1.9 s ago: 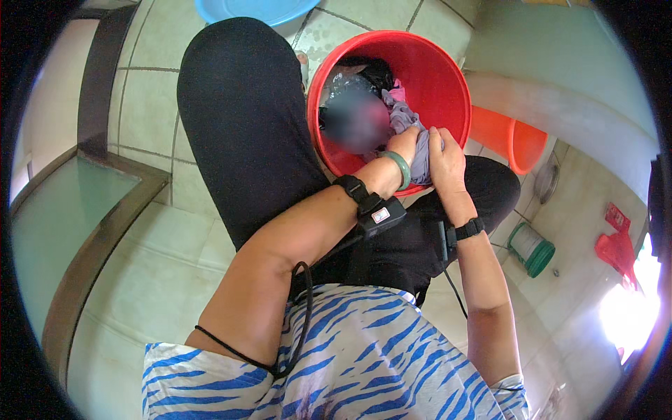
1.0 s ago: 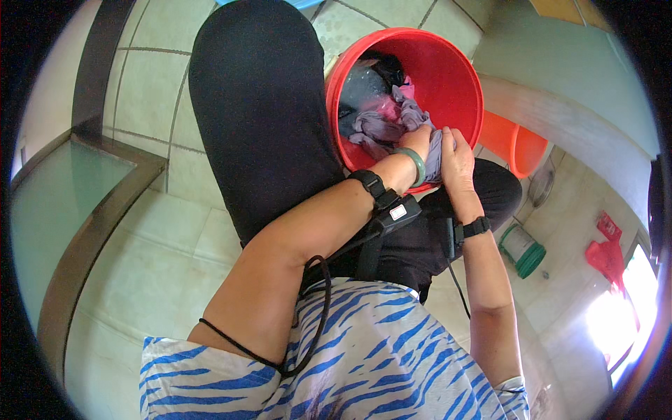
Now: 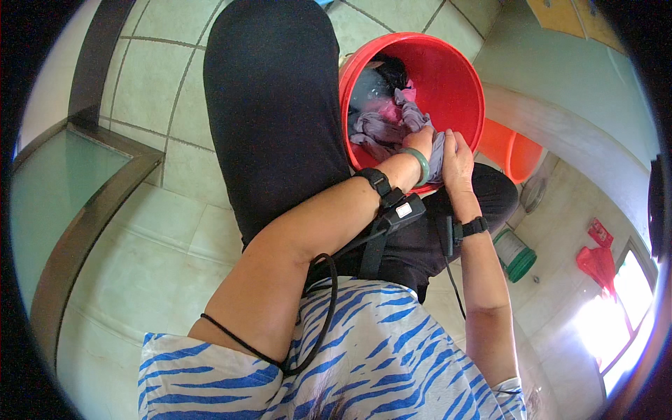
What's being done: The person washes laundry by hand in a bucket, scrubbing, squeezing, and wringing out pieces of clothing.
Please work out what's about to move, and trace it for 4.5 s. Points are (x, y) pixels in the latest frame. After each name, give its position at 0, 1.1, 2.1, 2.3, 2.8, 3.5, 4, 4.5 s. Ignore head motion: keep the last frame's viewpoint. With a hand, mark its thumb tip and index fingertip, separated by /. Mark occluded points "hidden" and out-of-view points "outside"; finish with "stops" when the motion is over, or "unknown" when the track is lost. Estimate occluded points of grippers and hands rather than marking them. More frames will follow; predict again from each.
lavender-gray garment: (405, 127) (439, 153) (388, 85) (377, 86) (357, 85) (345, 86) (356, 97) (343, 93)
left hand: (428, 124)/(432, 137) (447, 107)/(454, 124) (407, 105)/(390, 78) (402, 123)/(384, 85) (381, 102)/(371, 91) (356, 116)/(353, 94) (363, 101)/(352, 80) (341, 118)/(346, 92)
right hand: (448, 129)/(446, 136) (473, 150)/(463, 156) (479, 91)/(487, 81) (463, 83)/(474, 72) (455, 89)/(458, 82) (450, 83)/(452, 76) stops

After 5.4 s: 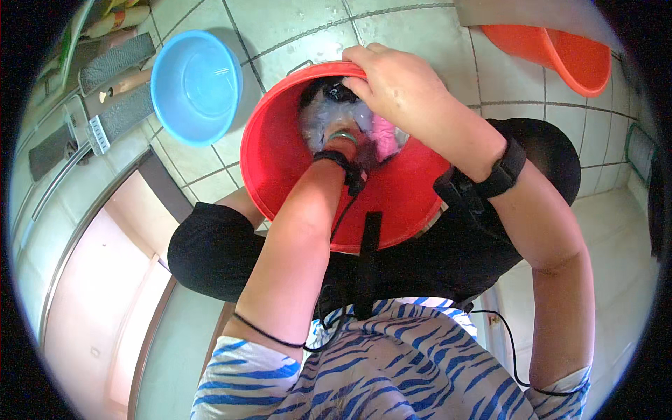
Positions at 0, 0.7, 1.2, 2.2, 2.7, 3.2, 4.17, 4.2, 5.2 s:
lavender-gray garment: (335, 121) (340, 123) (327, 113) (345, 111) (332, 142) (343, 140) (365, 124) (364, 124) (371, 123)
left hand: (371, 135)/(353, 106) (369, 154)/(346, 108) (358, 126)/(352, 109) (351, 120)/(341, 93) (320, 114)/(333, 115) (322, 119)/(347, 118) (336, 99)/(367, 92) (336, 100)/(369, 95) (335, 98)/(370, 90)
right hand: (354, 82)/(353, 58) (350, 72)/(356, 57) (344, 80)/(347, 59) (347, 74)/(352, 56) (340, 174)/(327, 121) (354, 170)/(349, 129) (365, 91)/(364, 81) (359, 95)/(360, 89) (374, 86)/(373, 87)

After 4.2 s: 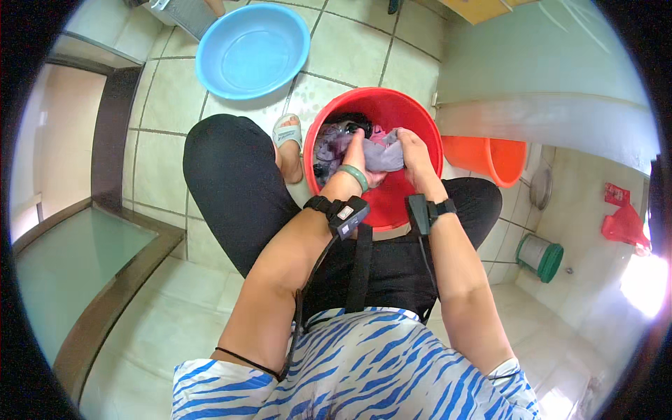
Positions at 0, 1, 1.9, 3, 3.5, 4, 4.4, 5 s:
lavender-gray garment: (374, 153) (380, 155) (345, 153) (364, 153) (375, 155) (383, 154) stops
left hand: (366, 129)/(382, 140) (366, 128)/(386, 136) (396, 158)/(386, 156) (374, 142)/(379, 147) (373, 139)/(387, 143) (384, 146)/(394, 146) (375, 125)/(389, 132) (377, 142)/(389, 146)
right hand: (393, 131)/(388, 130) (404, 130)/(397, 133) (382, 143)/(373, 143) (384, 143)/(387, 146) (389, 150)/(383, 144) (400, 140)/(402, 141) (383, 154)/(388, 146) (389, 133)/(393, 141)

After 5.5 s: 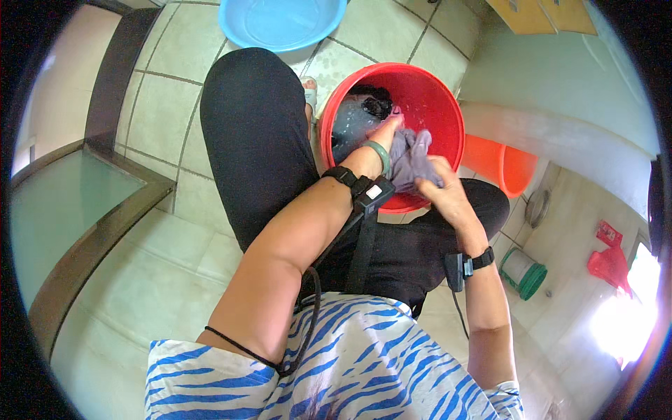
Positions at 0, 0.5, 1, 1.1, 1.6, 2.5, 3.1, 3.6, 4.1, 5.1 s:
lavender-gray garment: (410, 160) (403, 154) (397, 151) (401, 157) (466, 127) (392, 132) (430, 172) (405, 145) (382, 146) (404, 126)
left hand: (401, 114)/(416, 127) (406, 122)/(417, 130) (391, 119)/(404, 132) (396, 124)/(406, 134) (431, 151)/(436, 122) (383, 129)/(383, 108) (425, 242)/(448, 225) (380, 79)/(386, 86) (409, 115)/(402, 100) (389, 91)/(394, 99)
right hand: (421, 177)/(422, 161) (407, 117)/(411, 124) (391, 141)/(397, 133) (403, 124)/(410, 124) (521, 113)/(512, 107) (426, 138)/(419, 132) (434, 137)/(416, 125) (444, 140)/(423, 122) (377, 135)/(376, 126) (420, 125)/(427, 111)

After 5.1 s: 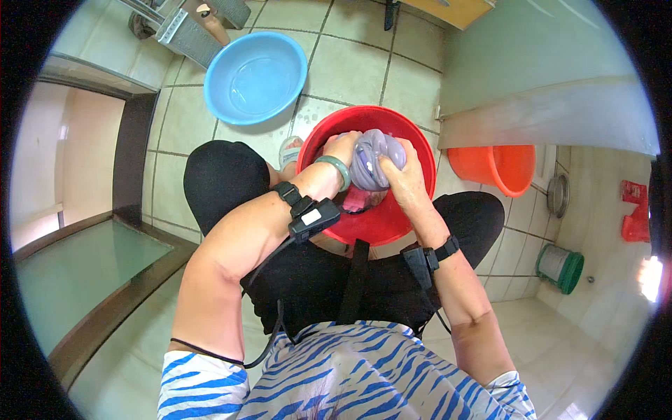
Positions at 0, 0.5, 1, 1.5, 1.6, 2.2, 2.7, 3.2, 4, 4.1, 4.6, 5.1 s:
lavender-gray garment: (376, 160) (383, 162) (382, 155) (391, 140) (375, 149) (383, 179) (372, 180) (377, 161) (420, 114) (416, 106) (414, 149) (391, 165)
left hand: (357, 131)/(365, 137) (377, 136)/(371, 137) (398, 135)/(392, 128) (396, 91)/(406, 98) (374, 84)/(386, 93) (381, 88)/(407, 106) (379, 119)/(379, 126) (387, 118)/(387, 129) (343, 119)/(358, 138) (348, 116)/(368, 137) (382, 108)/(393, 112) (389, 115)/(409, 141)
right hand: (383, 155)/(391, 139) (409, 155)/(406, 153) (395, 170)/(378, 179) (423, 125)/(397, 119) (400, 130)/(385, 117) (405, 157)/(387, 156) (363, 177)/(363, 166) (368, 176)/(383, 156) (480, 106)/(447, 87) (483, 105)/(449, 85) (446, 140)/(439, 129) (394, 188)/(395, 154)

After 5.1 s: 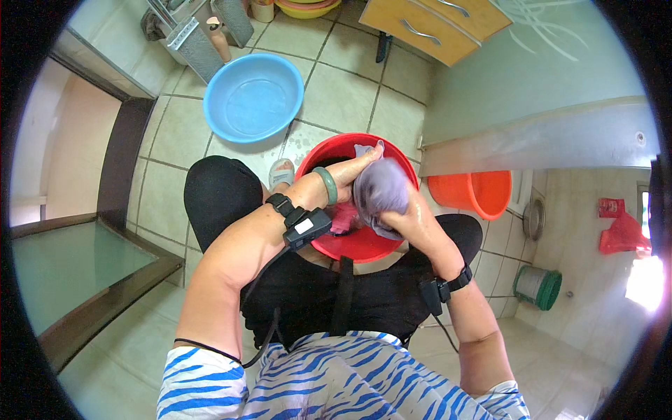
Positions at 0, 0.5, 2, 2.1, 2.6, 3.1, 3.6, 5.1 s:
lavender-gray garment: (380, 189) (370, 207) (386, 169) (380, 174) (367, 186) (366, 192) (408, 172) (394, 196)
left hand: (381, 144)/(396, 168) (386, 174)/(388, 179) (384, 136)/(391, 145) (381, 143)/(386, 149) (371, 154)/(378, 163) (377, 177)/(382, 173) (396, 132)/(405, 134) (189, 50)/(195, 40)
right hand: (383, 209)/(385, 179) (378, 244)/(361, 239) (419, 147)/(423, 139) (396, 159)/(403, 153) (372, 166)/(377, 163) (364, 182)/(370, 182) (435, 173)/(436, 153) (419, 183)/(420, 172)

